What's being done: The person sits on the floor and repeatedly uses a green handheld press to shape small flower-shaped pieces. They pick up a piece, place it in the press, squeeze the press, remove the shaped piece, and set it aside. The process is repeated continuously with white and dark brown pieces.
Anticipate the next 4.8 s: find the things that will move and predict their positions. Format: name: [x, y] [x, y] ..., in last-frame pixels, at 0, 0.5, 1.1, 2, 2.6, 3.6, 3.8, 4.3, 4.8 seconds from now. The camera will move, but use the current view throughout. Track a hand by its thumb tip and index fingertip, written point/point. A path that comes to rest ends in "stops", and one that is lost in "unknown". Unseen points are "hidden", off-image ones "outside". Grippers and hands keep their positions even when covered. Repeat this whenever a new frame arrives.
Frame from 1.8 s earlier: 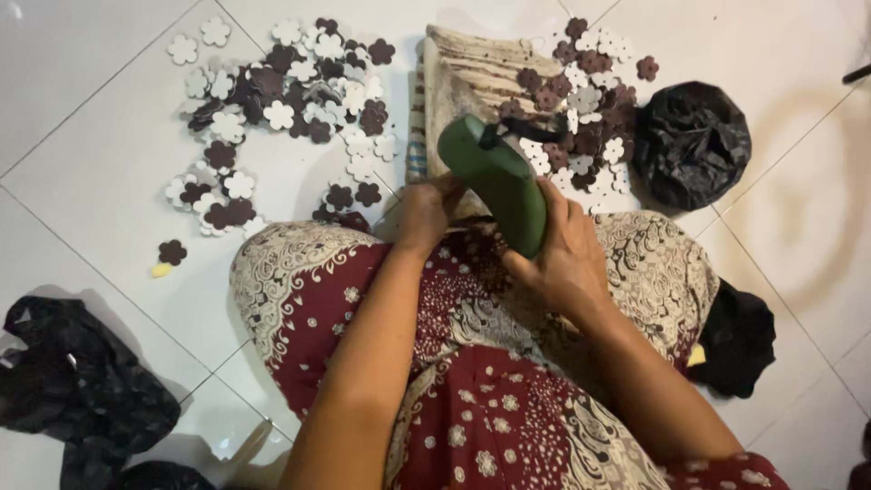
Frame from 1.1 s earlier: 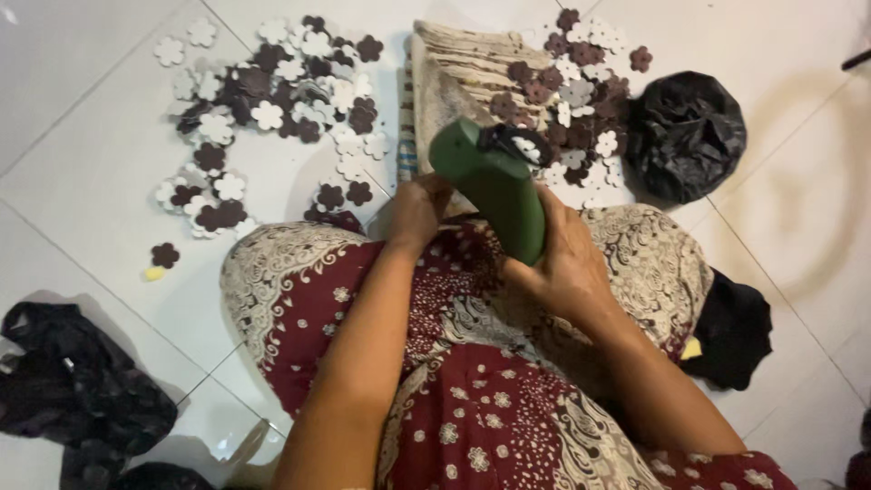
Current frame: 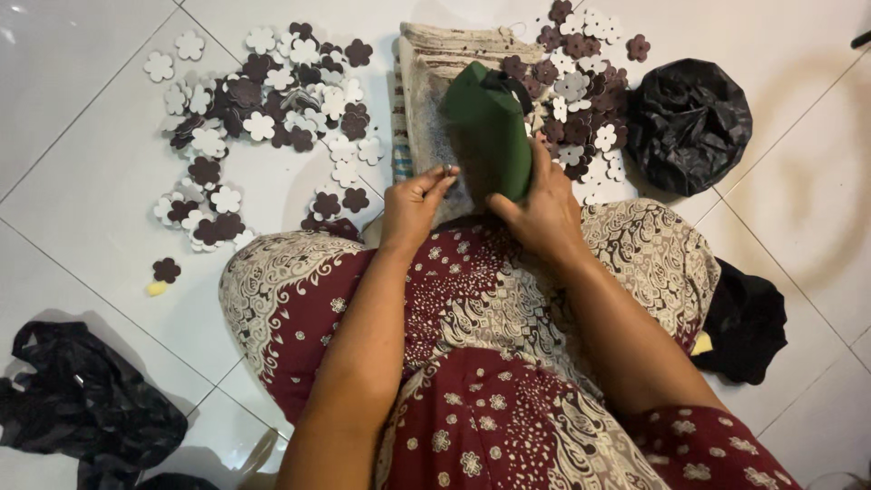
green plastic shoe last: [490, 131] [477, 177] [483, 133] [487, 141] stops
thin metal punch: [450, 171] [447, 170] [444, 168] [427, 173] [409, 154] [338, 138] [344, 136] [401, 139] [434, 163]
brown and white flower cutout: [370, 150] [370, 150] [370, 150] [370, 150] [370, 150] hidden hidden [460, 176] [448, 189]
left hand: [452, 181]/[452, 168] [448, 186]/[450, 184] [447, 177]/[449, 164] [442, 176]/[434, 174] [416, 158]/[418, 137] [343, 135]/[331, 114] [345, 137]/[334, 116] [410, 142]/[405, 122] [438, 160]/[440, 149]
right hand: [494, 204]/[540, 136] [509, 254]/[535, 175] [485, 191]/[523, 139] [467, 196]/[478, 181] [474, 196]/[485, 184] [371, 165]/[369, 145] [370, 164]/[371, 149] [470, 184]/[472, 159] [492, 193]/[496, 166]

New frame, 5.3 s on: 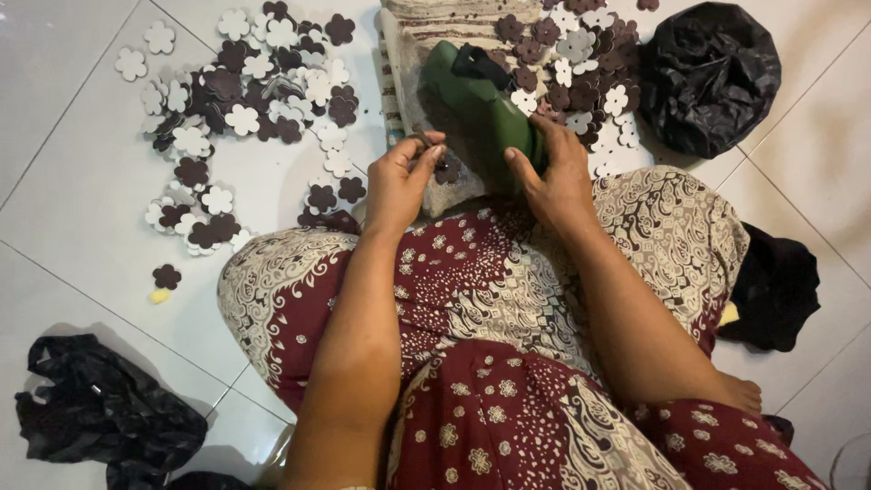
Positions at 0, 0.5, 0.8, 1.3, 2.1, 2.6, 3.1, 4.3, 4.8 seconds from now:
green plastic shoe last: [482, 112] [481, 109] [482, 110] [489, 107] [491, 174] [613, 135] [575, 131] [510, 100] [496, 118]
thin metal punch: [435, 150] [440, 153] [446, 157] [454, 157] [461, 155] [464, 154] [465, 155] [460, 153] [443, 153]
brown and white flower cutout: [448, 170] [448, 170] [448, 170] hidden hidden hidden hidden hidden [466, 159]
left hand: [436, 150]/[439, 137] [444, 160]/[445, 151] [451, 167]/[453, 153] [454, 166]/[456, 151] [449, 173]/[462, 152] [460, 169]/[465, 157] [454, 170]/[465, 154] [457, 167]/[460, 153] [453, 162]/[452, 147]
right hand: [510, 154]/[537, 116] [509, 154]/[534, 117] [491, 166]/[534, 115] [498, 183]/[544, 103] [511, 251]/[546, 155] [533, 238]/[559, 159] [535, 256]/[582, 184] [508, 186]/[563, 112] [469, 178]/[487, 144]

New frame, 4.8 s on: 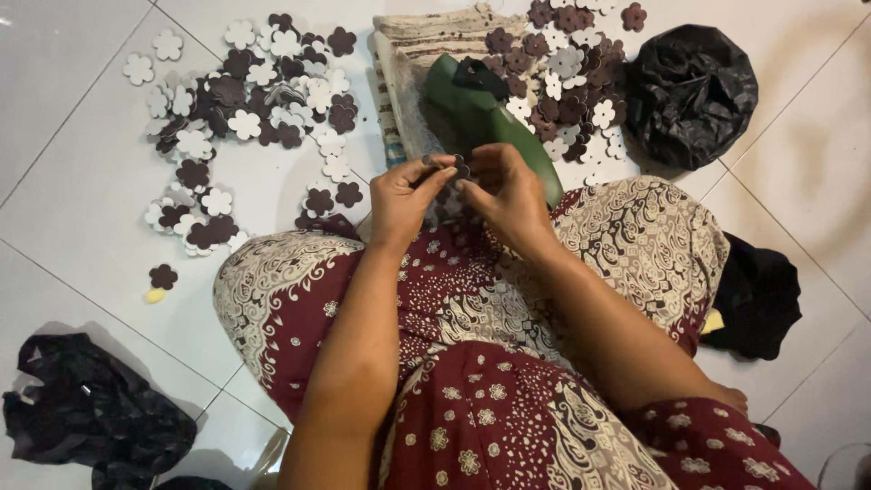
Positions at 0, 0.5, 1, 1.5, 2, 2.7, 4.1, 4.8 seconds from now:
thin metal punch: [438, 162] [430, 163] [381, 139] [307, 124] [320, 124] [385, 128] [434, 159] [454, 160]
brown and white flower cutout: [348, 195] [348, 195] hidden hidden hidden [437, 177] [443, 175] hidden
left hand: [448, 170]/[447, 156] [444, 168]/[439, 163] [394, 138]/[392, 124] [322, 117]/[318, 101] [331, 120]/[324, 105] [397, 128]/[396, 113] [441, 166]/[443, 159] [449, 172]/[453, 157]
right hand: [463, 186]/[481, 154] [461, 179]/[473, 157] [477, 181]/[484, 159] [448, 160]/[437, 138] [348, 213]/[347, 191] [451, 173]/[452, 155] [526, 184]/[537, 165] [501, 206]/[548, 128]

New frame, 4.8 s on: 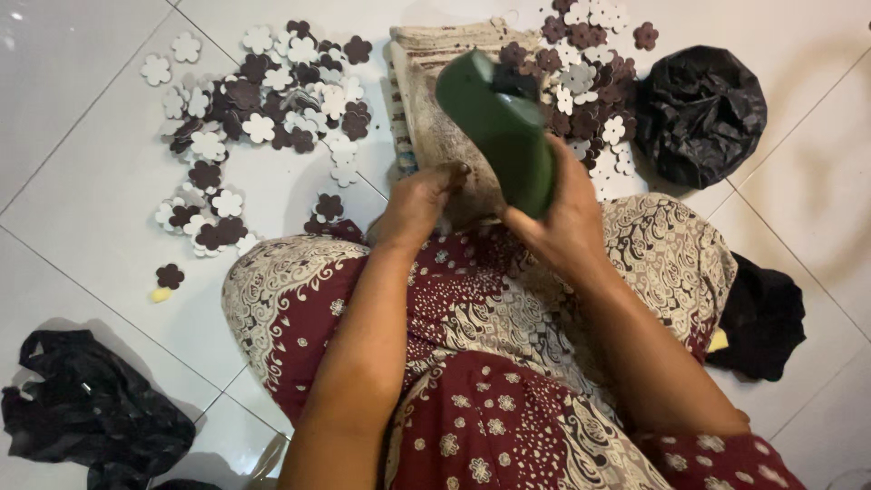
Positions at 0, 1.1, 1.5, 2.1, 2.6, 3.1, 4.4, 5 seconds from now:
green plastic shoe last: [501, 132] [491, 175] [634, 192] [760, 148] [552, 141] [509, 145] stops
thin metal punch: [463, 170] [466, 168] [468, 167] [469, 168] [467, 169] [460, 171] [426, 166] [370, 130]
brown and white flower cutout: hidden hidden hidden hidden hidden hidden [463, 189] [535, 132]
left hand: [457, 182]/[462, 167] [460, 180]/[464, 165] [464, 180]/[471, 174] [469, 178]/[473, 170] [467, 181]/[468, 172] [447, 191]/[457, 177] [443, 171]/[438, 169] [382, 133]/[381, 112]
right hand: [508, 218]/[558, 142] [508, 255]/[545, 170] [528, 278]/[572, 199] [568, 262]/[630, 179] [538, 263]/[580, 190] [512, 234]/[556, 156] [471, 199]/[482, 177] [535, 148]/[555, 114]

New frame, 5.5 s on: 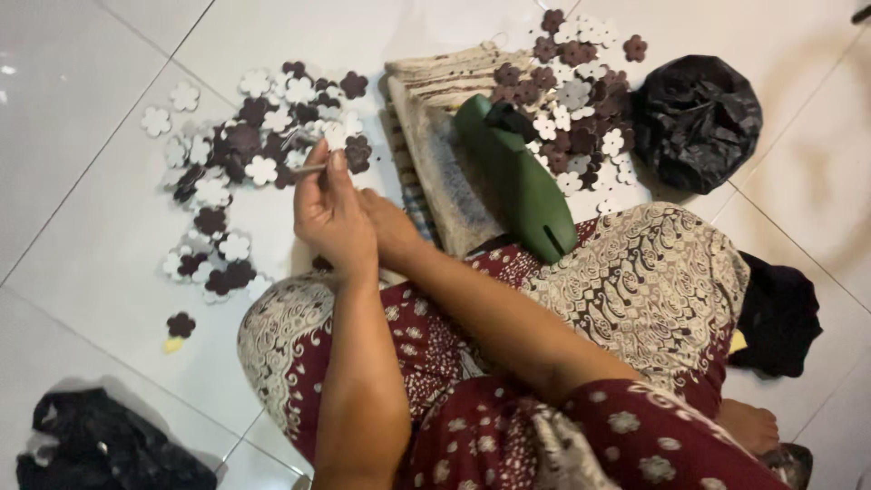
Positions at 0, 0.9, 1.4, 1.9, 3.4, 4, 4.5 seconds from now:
green plastic shoe last: [517, 177] [517, 177] [505, 159] [518, 147] [506, 207] [506, 202] [505, 200]
thin metal punch: [318, 167] [428, 173] [439, 181] [438, 184] hidden hidden hidden
left hand: [337, 161]/[327, 146] [444, 178]/[440, 159] [456, 193]/[454, 180] [454, 196]/[455, 185] [459, 208]/[461, 206] [469, 202]/[473, 189] [468, 201]/[472, 191]
right hand: [339, 230]/[337, 207] [470, 202]/[479, 193] [500, 227]/[547, 148] [508, 213]/[558, 148] [524, 284]/[554, 203] [526, 287]/[559, 194] [525, 278]/[554, 191]

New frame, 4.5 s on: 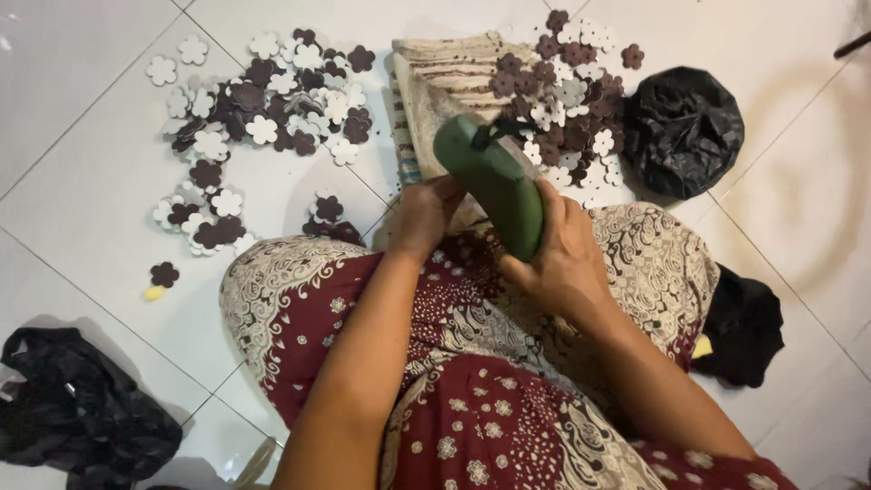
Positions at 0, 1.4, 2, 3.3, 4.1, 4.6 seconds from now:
green plastic shoe last: [494, 184] [509, 158] [512, 134] [501, 150] stops
thin metal punch: hidden [466, 180] [462, 176] [405, 165] [325, 129] [317, 138]
left hand: [460, 188]/[465, 179] [465, 190]/[463, 182] [462, 187]/[461, 175] [413, 165]/[413, 152] [338, 129]/[336, 108] [328, 134]/[320, 114]
right hand: [507, 266]/[542, 184] [512, 266]/[557, 174] [503, 223]/[551, 153] [483, 203]/[494, 182] [526, 151]/[547, 119] [333, 184]/[330, 162]

